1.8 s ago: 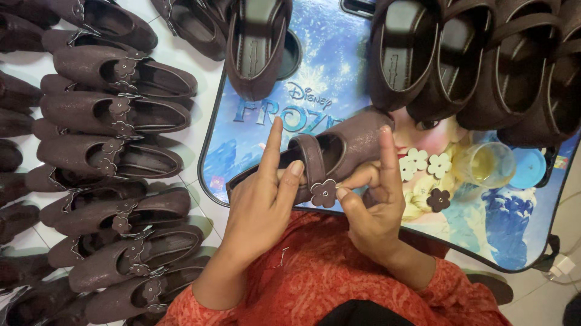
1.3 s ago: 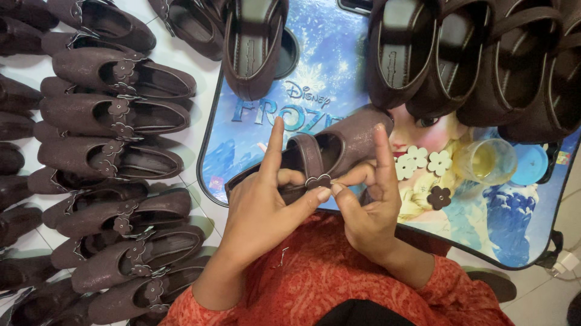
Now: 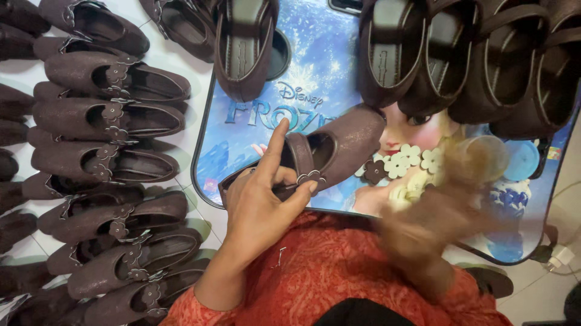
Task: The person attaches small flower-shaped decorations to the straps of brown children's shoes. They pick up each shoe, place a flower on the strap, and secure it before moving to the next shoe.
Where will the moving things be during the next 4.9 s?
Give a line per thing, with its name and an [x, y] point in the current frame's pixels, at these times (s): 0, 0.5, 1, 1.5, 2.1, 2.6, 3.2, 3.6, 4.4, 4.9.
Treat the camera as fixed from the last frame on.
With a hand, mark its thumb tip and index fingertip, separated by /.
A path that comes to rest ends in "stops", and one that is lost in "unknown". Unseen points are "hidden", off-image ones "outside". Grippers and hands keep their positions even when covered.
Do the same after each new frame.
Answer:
brown strap shoe: [304, 159] [308, 164] [316, 173] [320, 180] [320, 181] [336, 182] [288, 181] [279, 155] [274, 152] [298, 146]
brown flower decoration with white back: [310, 179] [317, 188] [329, 204] [333, 211] [333, 210] [341, 217] [295, 145] [262, 130] hidden hidden
left hand: [312, 189]/[280, 120] [325, 195]/[275, 128] [339, 210]/[307, 155] [334, 209]/[322, 168] [338, 210]/[321, 171] [312, 206]/[333, 165] [275, 184]/[264, 178] [279, 189]/[274, 164] [252, 140]/[261, 116] [266, 138]/[278, 118]
right hand: [373, 211]/[473, 172] [438, 217]/[577, 256] [418, 210]/[525, 216] [410, 210]/[503, 211] [401, 208]/[481, 205] [397, 206]/[472, 205] [398, 211]/[478, 224] [398, 212]/[478, 221] [399, 206]/[474, 216] [396, 210]/[472, 220]

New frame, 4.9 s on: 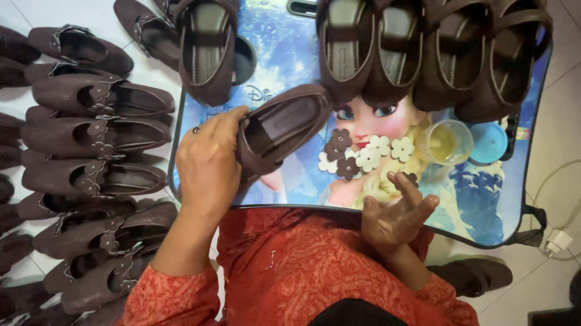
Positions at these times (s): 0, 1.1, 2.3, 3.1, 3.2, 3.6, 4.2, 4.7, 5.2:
brown strap shoe: [263, 140] [261, 143] [252, 145] stops
brown flower decoration with white back: [368, 159] [368, 159] [368, 159] [378, 173] [377, 177] [374, 184] [370, 188] [364, 186] [365, 205]
left hand: [233, 135]/[242, 115] [240, 134]/[239, 102] [365, 163]/[363, 137] [370, 172]/[373, 157] [368, 177]/[373, 158] [365, 183]/[372, 161] [357, 184]/[364, 155] [354, 182]/[360, 152] [353, 195]/[364, 171]
right hand: [372, 198]/[438, 198] [455, 160]/[493, 141] [430, 179]/[455, 158] [420, 207]/[417, 191] [405, 202]/[401, 188] [389, 194]/[386, 179] [379, 202]/[372, 189] [379, 203]/[372, 191] [386, 201]/[416, 170]

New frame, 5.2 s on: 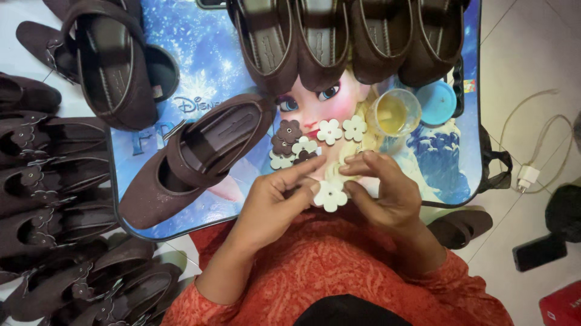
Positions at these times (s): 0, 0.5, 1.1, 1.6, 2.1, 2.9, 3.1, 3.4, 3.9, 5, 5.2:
brown strap shoe: [196, 161] [196, 161] [190, 155] [225, 179] [221, 179] [225, 182] [225, 182] [226, 181] [229, 185] [229, 167] [227, 167]
brown flower decoration with white back: [174, 129] [174, 129] hidden hidden hidden hidden hidden hidden hidden [226, 130] [225, 131]
brown flower decoration with white back: [330, 195] [322, 183] [290, 170] [254, 189] [258, 188] [255, 191] [253, 190] [251, 190] [251, 200] [246, 193] [246, 194]
left hand: [315, 188]/[322, 159] [271, 190]/[263, 179] [228, 178]/[200, 188] [250, 199]/[229, 186] [263, 221]/[235, 190] [254, 209]/[240, 189] [252, 204]/[241, 190] [250, 201]/[242, 189] [252, 209]/[239, 203] [250, 196]/[238, 187] [248, 203]/[234, 190]
right hand: [350, 185]/[369, 150] [340, 182]/[358, 136] [311, 173]/[312, 118] [271, 183]/[252, 131] [275, 187]/[264, 138] [278, 192]/[269, 138] [277, 193]/[268, 140] [276, 194]/[266, 142] [278, 203]/[269, 150] [255, 192]/[250, 146] [257, 196]/[247, 152]

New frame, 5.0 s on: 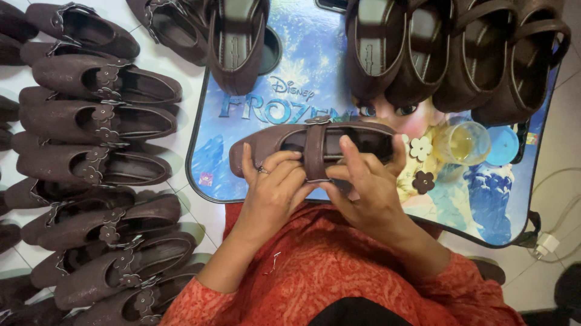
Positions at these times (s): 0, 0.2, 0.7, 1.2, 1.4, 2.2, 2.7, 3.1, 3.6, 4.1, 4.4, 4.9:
brown strap shoe: [313, 152] [312, 152] [314, 151] [314, 150] [315, 150] [314, 151] [315, 151] [322, 148] [321, 147] [314, 151] [290, 147] [302, 146]
brown flower decoration with white back: [318, 120] [318, 120] [319, 120] [318, 119] [318, 119] [318, 119] [315, 122] [324, 118] [323, 117] [318, 120] [290, 114] [301, 113]
brown flower decoration with white back: [318, 181] [318, 181] [319, 180] [318, 179] [318, 180] [317, 181] [319, 185] [325, 180] [322, 179] [323, 181] [299, 175] [316, 173]
left hand: [315, 185]/[308, 174] [312, 191]/[304, 176] [314, 183]/[308, 175] [291, 183]/[299, 156] [293, 184]/[299, 157] [317, 187]/[300, 177] [311, 181]/[304, 180] [311, 184]/[302, 175] [313, 187]/[303, 176] [304, 182]/[292, 177] [289, 177]/[277, 168] [325, 204]/[306, 190]
right hand: [324, 182]/[349, 137] [324, 187]/[346, 141] [326, 182]/[339, 145] [313, 183]/[334, 136] [315, 186]/[339, 137] [356, 199]/[418, 176] [353, 202]/[400, 191] [320, 188]/[346, 156] [327, 187]/[356, 146] [336, 186]/[348, 163] [437, 188]/[470, 163] [434, 172]/[464, 145]

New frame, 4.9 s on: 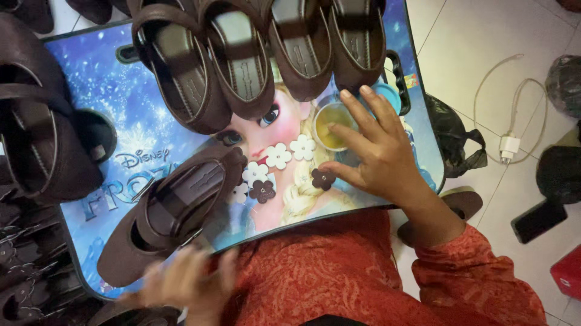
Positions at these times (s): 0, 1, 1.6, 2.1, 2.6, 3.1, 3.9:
brown flower decoration with white back: [323, 177] [326, 176] [306, 188] [294, 199] [287, 201] [285, 201] [284, 233]
left hand: [238, 245]/[209, 244] [330, 195]/[326, 170] [293, 185]/[298, 181] [278, 197]/[285, 197] [270, 199]/[278, 198] [267, 197]/[275, 197] [268, 219]/[283, 220]
right hand: [321, 167]/[335, 128] [340, 197]/[360, 166] [344, 207]/[327, 198] [310, 212]/[292, 204] [306, 218]/[287, 210] [305, 231]/[286, 221] [292, 230]/[292, 187]

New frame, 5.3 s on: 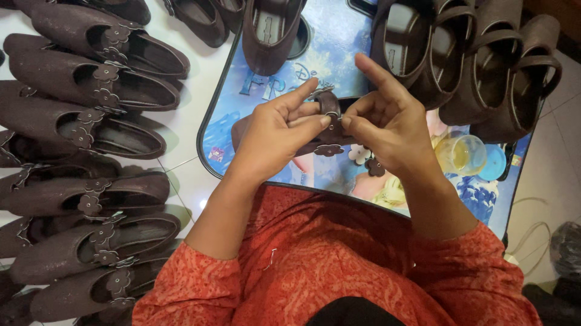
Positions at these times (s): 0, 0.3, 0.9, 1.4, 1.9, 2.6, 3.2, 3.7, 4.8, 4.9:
brown flower decoration with white back: [322, 90] [323, 90] [325, 88] [325, 89] [328, 97] stops
brown flower decoration with white back: [329, 150] [327, 151] [326, 154] [326, 155] [326, 162] [324, 160] [325, 164] [330, 160] [327, 159] [332, 160]
brown flower decoration with white back: [333, 120] [331, 122] [329, 125] [328, 128] [329, 144] [328, 140] [331, 145] [330, 143] stops
left hand: [321, 119]/[313, 81] [321, 123]/[313, 78] [321, 127]/[315, 81] [320, 131]/[313, 85] [320, 147]/[316, 100] [319, 144]/[315, 100] [320, 148]/[318, 106] [328, 151]/[325, 99] [330, 151]/[316, 74] [327, 152]/[314, 75]
right hand: [347, 121]/[361, 59] [344, 122]/[358, 60] [342, 126]/[357, 65] [341, 126]/[356, 66] [342, 148]/[357, 84] [340, 144]/[359, 78] [330, 157]/[370, 76] [319, 168]/[357, 93] [330, 176]/[378, 90] [337, 168]/[389, 88]

